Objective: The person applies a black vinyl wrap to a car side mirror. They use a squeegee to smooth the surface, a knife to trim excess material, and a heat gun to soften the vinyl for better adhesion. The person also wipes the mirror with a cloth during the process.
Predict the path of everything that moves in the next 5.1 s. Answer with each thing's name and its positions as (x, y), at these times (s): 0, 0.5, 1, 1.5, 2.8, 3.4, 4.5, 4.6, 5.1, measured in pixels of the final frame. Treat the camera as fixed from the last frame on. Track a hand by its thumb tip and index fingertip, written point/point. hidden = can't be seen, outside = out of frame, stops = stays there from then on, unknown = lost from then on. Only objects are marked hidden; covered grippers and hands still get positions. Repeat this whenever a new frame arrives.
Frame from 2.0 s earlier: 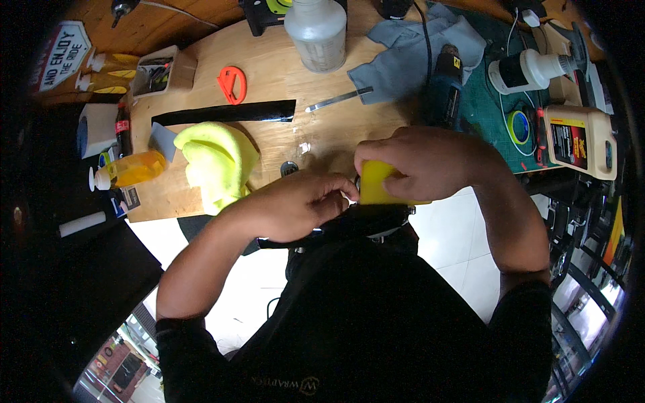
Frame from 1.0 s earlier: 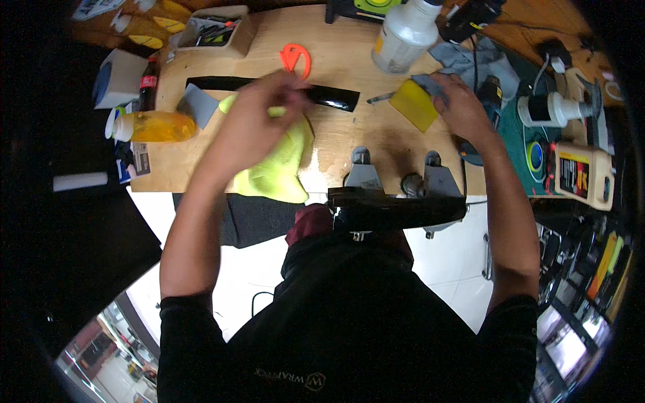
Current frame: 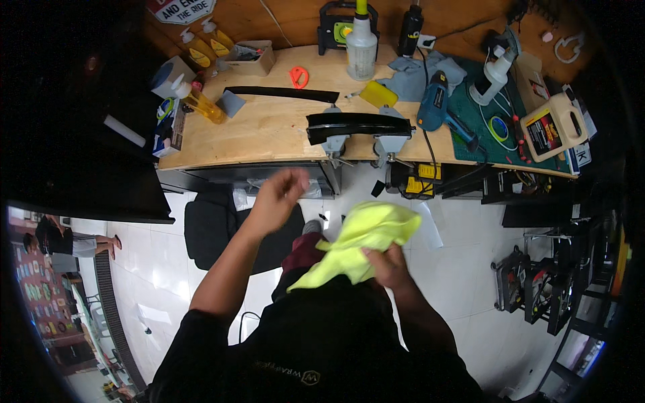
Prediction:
neon yellow microfiber cloth: (363, 240) (373, 152) (306, 197) (263, 151) (248, 147) stops
blue Makita heat gun: (435, 105) (435, 105) (435, 105) (435, 105) (439, 107) (466, 237) (422, 206) (439, 190) (463, 156)
left hand: (310, 187)/(309, 180) (328, 150)/(326, 147) (290, 182)/(298, 177) (268, 121)/(266, 114) (331, 136)/(330, 119) (327, 134)/(325, 115) (317, 118)/(321, 110) (314, 113)/(319, 108) (265, 135)/(265, 134)
right hand: (363, 249)/(360, 231) (351, 162)/(350, 150) (281, 209)/(284, 195) (280, 160)/(291, 133) (458, 130)/(457, 108) (439, 260)/(439, 249) (413, 245)/(419, 242) (429, 234)/(432, 235) (469, 199)/(468, 196)

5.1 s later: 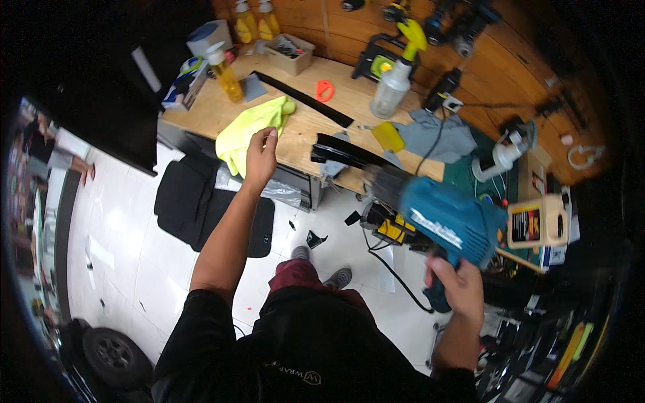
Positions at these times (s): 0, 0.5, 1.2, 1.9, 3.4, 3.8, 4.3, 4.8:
blue Makita heat gun: (443, 222) (440, 152) (435, 91) (426, 98) (353, 109) (257, 289) (272, 310) (290, 295)
left hand: (273, 132)/(273, 131) (272, 156)/(273, 154) (283, 167)/(279, 161) (304, 182)/(295, 175) (310, 293)/(299, 293) (310, 350)/(304, 350) (325, 350)/(319, 351) (323, 343)/(317, 344)
right hand: (434, 260)/(434, 257) (481, 227)/(476, 210) (461, 125)/(442, 128) (447, 120)/(435, 125) (441, 151)/(406, 146) (304, 292)/(288, 276) (298, 295)/(286, 293) (321, 280)/(308, 280)

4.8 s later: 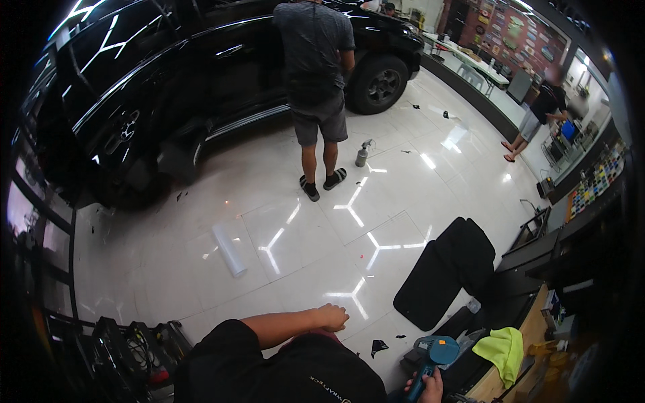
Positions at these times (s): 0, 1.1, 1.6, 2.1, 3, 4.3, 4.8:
blue Makita heat gun: (435, 354) (420, 370) (417, 371) (413, 366) (368, 287) (372, 279) (386, 276)
left hand: (342, 329)/(341, 320) (347, 322)/(349, 313) (343, 323)/(344, 316) (332, 313)/(331, 307) (374, 304)/(371, 315) (377, 289)/(374, 298) (388, 281)/(386, 292)
right hand: (427, 377)/(427, 366) (402, 391)/(406, 380) (398, 393)/(404, 383) (396, 388)/(403, 378) (380, 341)/(391, 327) (375, 383)/(382, 376) outside/(276, 401)

